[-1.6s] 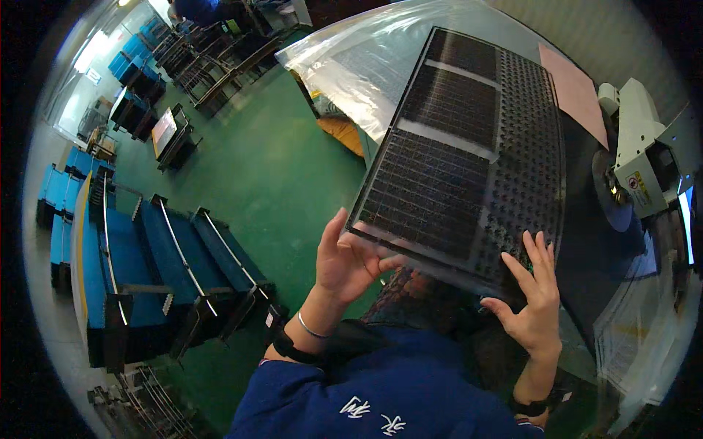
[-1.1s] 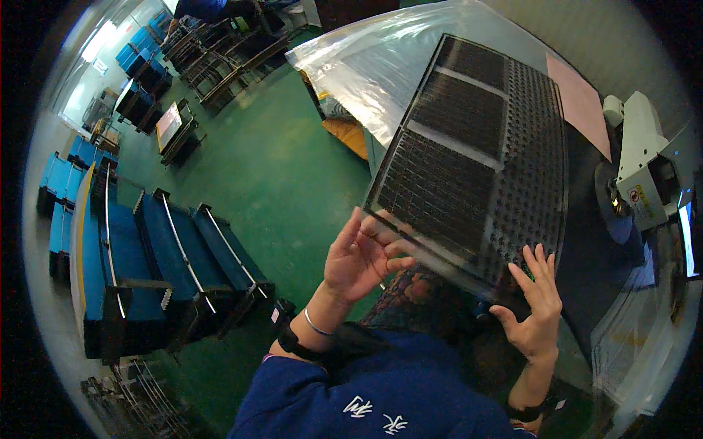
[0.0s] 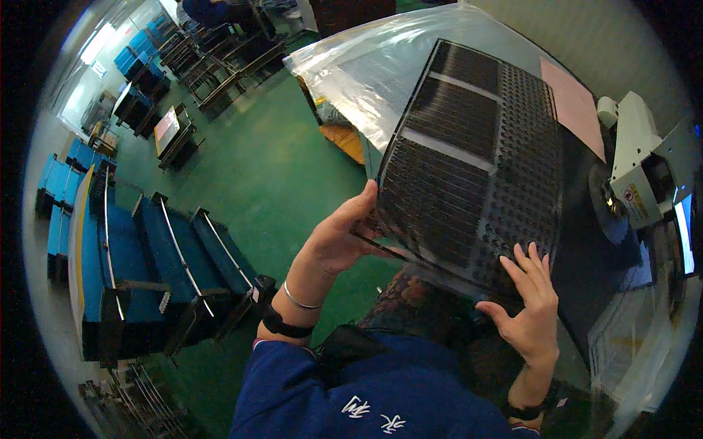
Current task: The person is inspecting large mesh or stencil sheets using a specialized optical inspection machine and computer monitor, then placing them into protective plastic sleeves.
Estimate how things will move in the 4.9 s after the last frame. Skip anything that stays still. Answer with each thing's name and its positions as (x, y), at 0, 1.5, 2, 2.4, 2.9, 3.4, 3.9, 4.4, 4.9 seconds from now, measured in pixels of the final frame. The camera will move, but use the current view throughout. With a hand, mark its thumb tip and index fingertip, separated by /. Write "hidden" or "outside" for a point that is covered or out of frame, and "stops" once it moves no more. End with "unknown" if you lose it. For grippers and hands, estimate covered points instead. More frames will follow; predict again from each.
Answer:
black patterned transparent film sheet: (472, 167) (477, 162) (481, 161) (490, 186) (514, 184) (503, 196) (512, 173) (563, 162) (523, 189)
black patterned transparent film sheet: (470, 170) (473, 165) (476, 165) (439, 171) (462, 184) (465, 181) (470, 165) (389, 66) (511, 69)
left hand: (362, 183)/(404, 195) (380, 235)/(387, 202) (376, 229)/(382, 201) (333, 199)/(334, 183) (410, 271)/(432, 234) (393, 257)/(403, 251) (397, 236)/(408, 233) (209, 133)/(215, 122) (434, 162)/(452, 151)
right hand: (480, 307)/(508, 260) (472, 277)/(465, 257) (500, 274)/(497, 257) (569, 246)/(576, 231) (567, 263)/(573, 254) (498, 321)/(495, 320) (536, 286)/(540, 267) (589, 302)/(596, 289) (529, 295)/(535, 275)

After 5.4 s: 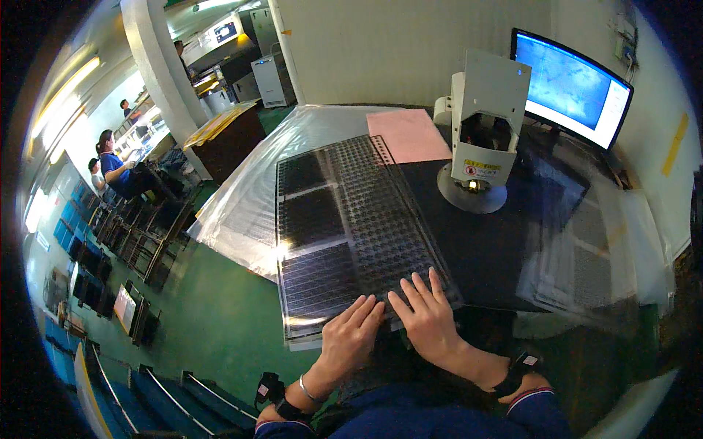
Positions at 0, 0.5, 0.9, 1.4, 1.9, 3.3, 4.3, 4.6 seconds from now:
black patterned transparent film sheet: (351, 230) (383, 192) (349, 249) (380, 296) (388, 284) (395, 260) stops
black patterned transparent film sheet: (351, 230) (387, 190) (350, 248) (383, 294) (390, 283) (396, 260) stops
left hand: (377, 320)/(380, 305) (384, 323)/(387, 306) (275, 304)/(275, 290) (246, 319)/(247, 316) (235, 316)/(237, 308) (244, 298)/(242, 292) stops
right hand: (409, 308)/(396, 292) (457, 269)/(452, 261) (491, 314)/(491, 295) (472, 384)/(471, 362) (494, 346)/(497, 326) (506, 318)/(513, 302) (508, 309)/(514, 293) (505, 311)/(511, 295)

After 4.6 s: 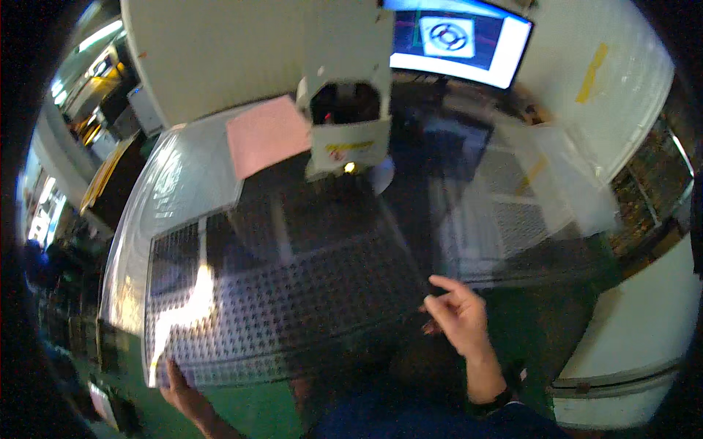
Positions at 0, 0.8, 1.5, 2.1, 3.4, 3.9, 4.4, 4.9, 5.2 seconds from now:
black patterned transparent film sheet: (286, 280) (280, 298) (281, 313) (287, 293) (281, 276) (281, 277) (280, 271) (239, 325) (366, 289)
black patterned transparent film sheet: (286, 280) (280, 298) (281, 313) (287, 297) (282, 281) (281, 282) (280, 275) (239, 325) (366, 289)
left hand: (169, 364)/(166, 358) (162, 388)/(158, 379) (172, 389)/(176, 389) (173, 374)/(171, 370) (174, 355)/(170, 353) (173, 357)/(168, 351) (175, 358)/(173, 341) (172, 412)/(177, 416) (263, 397)/(254, 386)
right hand: (430, 301)/(432, 280) (428, 327)/(432, 311) (425, 361)/(423, 355) (441, 318)/(451, 287) (440, 294)/(449, 268) (439, 295)/(446, 270) (437, 298)/(445, 269) (368, 345)/(362, 327) (525, 308)/(529, 288)

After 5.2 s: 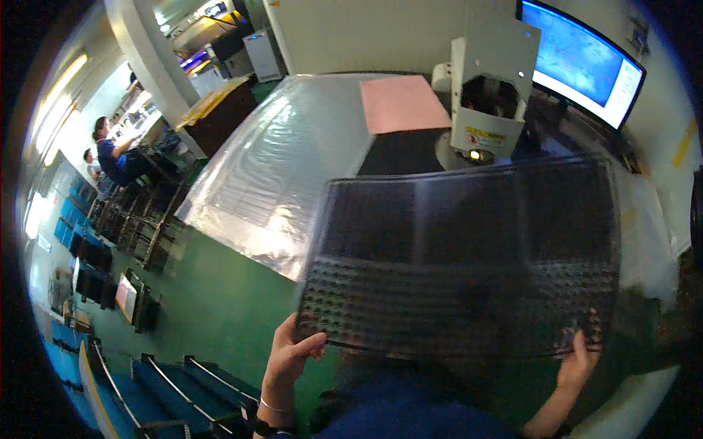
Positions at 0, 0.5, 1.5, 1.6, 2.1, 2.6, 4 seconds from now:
black patterned transparent film sheet: (461, 263) (530, 286) (530, 267) (530, 267) (532, 258) (532, 257) (526, 297)
black patterned transparent film sheet: (461, 263) (530, 286) (530, 267) (530, 267) (532, 258) (532, 257) (525, 302)
left hand: (321, 334)/(316, 321) (405, 317)/(385, 324) (418, 318)/(435, 307) (418, 317)/(435, 306) (416, 302)/(436, 290) (416, 297)/(439, 286) (398, 324)/(405, 339)
right hand: (579, 336)/(587, 319) (614, 375)/(617, 367) (618, 359)/(619, 360) (618, 359)/(619, 359) (617, 356)/(622, 347) (616, 354)/(622, 346) (615, 377)/(615, 377)

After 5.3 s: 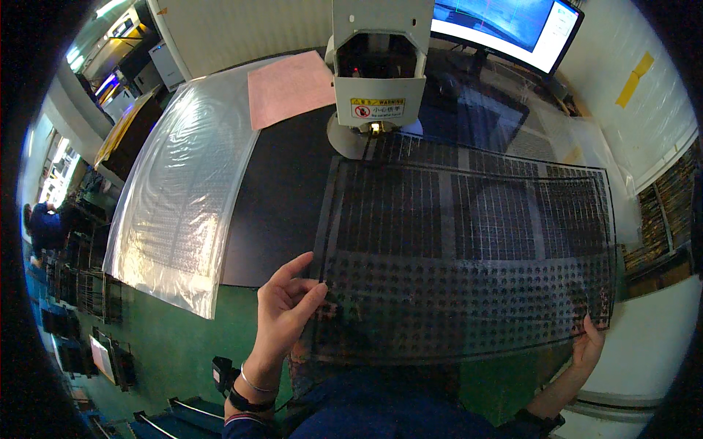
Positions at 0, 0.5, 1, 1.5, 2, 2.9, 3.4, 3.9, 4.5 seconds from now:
black patterned transparent film sheet: (467, 250) (465, 248) (481, 247) (470, 244) (460, 188) (256, 273) (288, 261) (287, 253) (279, 240)
black patterned transparent film sheet: (464, 261) (463, 259) (478, 260) (469, 256) (460, 188) (256, 273) (288, 261) (287, 253) (279, 240)
left hand: (323, 288)/(310, 258) (323, 286)/(311, 256) (319, 288)/(305, 256) (265, 285)/(256, 267) (312, 278)/(295, 199) (176, 328)/(175, 317) (187, 331)/(192, 322) (174, 332)/(176, 330) (170, 325)/(165, 318)
right hand: (588, 317)/(594, 305) (589, 318)/(595, 305) (581, 320)/(593, 299) (596, 308)/(601, 297) (627, 176)/(626, 152) (424, 368)/(417, 326) (410, 315)/(411, 285) (427, 324)/(426, 293) (432, 307)/(431, 280)

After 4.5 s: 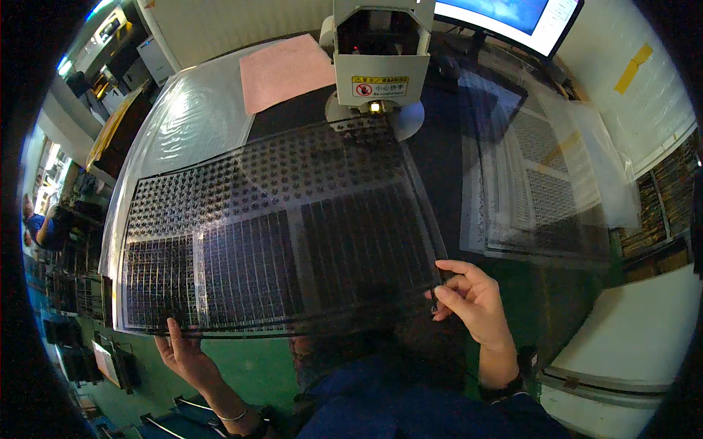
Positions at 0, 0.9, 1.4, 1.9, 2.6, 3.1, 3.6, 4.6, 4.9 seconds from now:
black patterned transparent film sheet: (280, 228) (281, 220) (281, 218) (279, 217) (271, 248) (280, 248) (281, 259) (279, 229) (281, 222)
black patterned transparent film sheet: (280, 228) (281, 220) (281, 218) (279, 217) (271, 248) (280, 248) (281, 259) (279, 229) (281, 222)
left hand: (170, 325)/(164, 318) (171, 314)/(164, 306) (171, 311)/(165, 303) (171, 310)/(166, 303) (166, 335)/(163, 326) (183, 333)/(180, 317) (191, 323)/(195, 321) (170, 310)/(158, 301) (170, 301)/(160, 293)
right hand: (441, 292)/(439, 264) (442, 277)/(440, 249) unknown

